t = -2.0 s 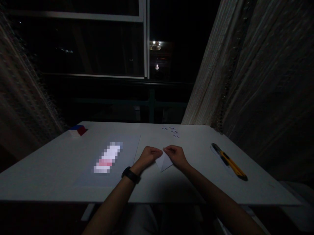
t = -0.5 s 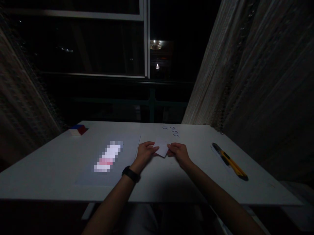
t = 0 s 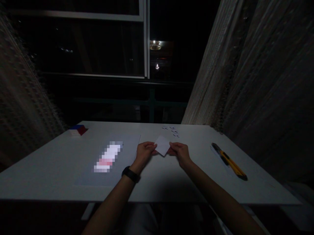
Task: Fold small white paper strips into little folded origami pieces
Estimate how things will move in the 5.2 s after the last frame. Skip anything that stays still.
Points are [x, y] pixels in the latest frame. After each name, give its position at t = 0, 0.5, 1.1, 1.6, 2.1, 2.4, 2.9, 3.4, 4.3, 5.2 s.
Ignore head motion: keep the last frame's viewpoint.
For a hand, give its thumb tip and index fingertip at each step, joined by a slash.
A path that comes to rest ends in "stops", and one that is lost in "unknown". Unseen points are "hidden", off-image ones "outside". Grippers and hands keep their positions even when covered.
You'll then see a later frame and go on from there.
left hand: [158, 145]/[156, 145] [158, 145]/[157, 143] [158, 146]/[159, 144] [158, 143]/[158, 141] [157, 142]/[155, 136] [157, 142]/[157, 139] [157, 142]/[157, 140] [160, 146]/[157, 141] [157, 145]/[156, 150] [158, 146]/[160, 147]
right hand: [170, 143]/[169, 146] [169, 144]/[168, 145] [170, 143]/[168, 146] [169, 143]/[164, 147] [166, 146]/[164, 146] [166, 146]/[166, 144] [166, 149]/[165, 145] [165, 152]/[165, 145] [167, 147]/[167, 138] [161, 162]/[158, 156]

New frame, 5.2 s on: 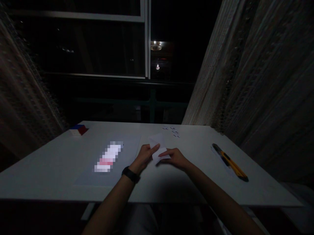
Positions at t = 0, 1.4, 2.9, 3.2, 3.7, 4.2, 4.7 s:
folded white paper: [159, 148] [160, 147] [163, 160] [167, 168] [167, 163] [167, 161] [167, 160]
left hand: [159, 146]/[161, 148] [161, 148]/[162, 149] [161, 149]/[162, 147] [167, 158]/[164, 156] [165, 156]/[160, 153] [164, 152]/[161, 154] [163, 153]/[160, 152]
right hand: [162, 163]/[159, 157] [164, 153]/[163, 155] [166, 150]/[163, 145] [165, 153]/[162, 147] [165, 150]/[162, 152] [165, 149]/[162, 151] [164, 152]/[162, 150]

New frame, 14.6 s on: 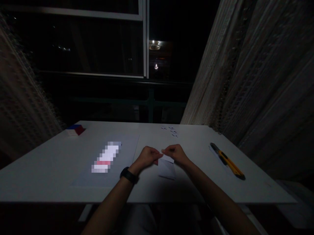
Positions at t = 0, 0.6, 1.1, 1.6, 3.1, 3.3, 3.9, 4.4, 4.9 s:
folded white paper: [166, 166] [166, 164] [166, 162] [165, 165] [161, 158] [163, 159] [169, 161] [172, 158] [166, 162]
left hand: [164, 155]/[161, 159] [164, 154]/[160, 159] [164, 152]/[159, 157] [162, 151]/[161, 155] [158, 146]/[157, 150] [158, 147]/[158, 149] [162, 152]/[162, 155] [161, 150]/[161, 151] [162, 149]/[159, 157]
right hand: [162, 152]/[164, 155] [164, 150]/[166, 154] [165, 149]/[167, 153] [164, 151]/[166, 155] [173, 145]/[171, 144] [165, 148]/[166, 149] [165, 148]/[167, 150] [170, 144]/[171, 147] [165, 150]/[165, 151]

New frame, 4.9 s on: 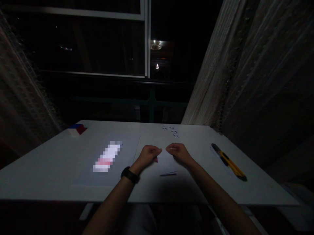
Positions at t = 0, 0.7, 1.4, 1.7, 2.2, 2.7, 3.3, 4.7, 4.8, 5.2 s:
folded white paper: [167, 162] [163, 154] [164, 153] [163, 152] [164, 153] [164, 152] [164, 153] [161, 156] stops
left hand: [163, 149]/[161, 157] [159, 146]/[158, 147] [161, 149]/[158, 150] [159, 148]/[156, 149] [162, 151]/[157, 152] [161, 150]/[156, 152] [162, 152]/[162, 151] [160, 147]/[158, 151] stops
right hand: [166, 150]/[167, 151] [171, 148]/[171, 142] [170, 151]/[166, 148] [169, 162]/[162, 154] [167, 166]/[162, 158] [166, 161]/[162, 159] [165, 157]/[167, 158] [163, 151]/[163, 145] [165, 149]/[162, 146] [164, 149]/[162, 150]

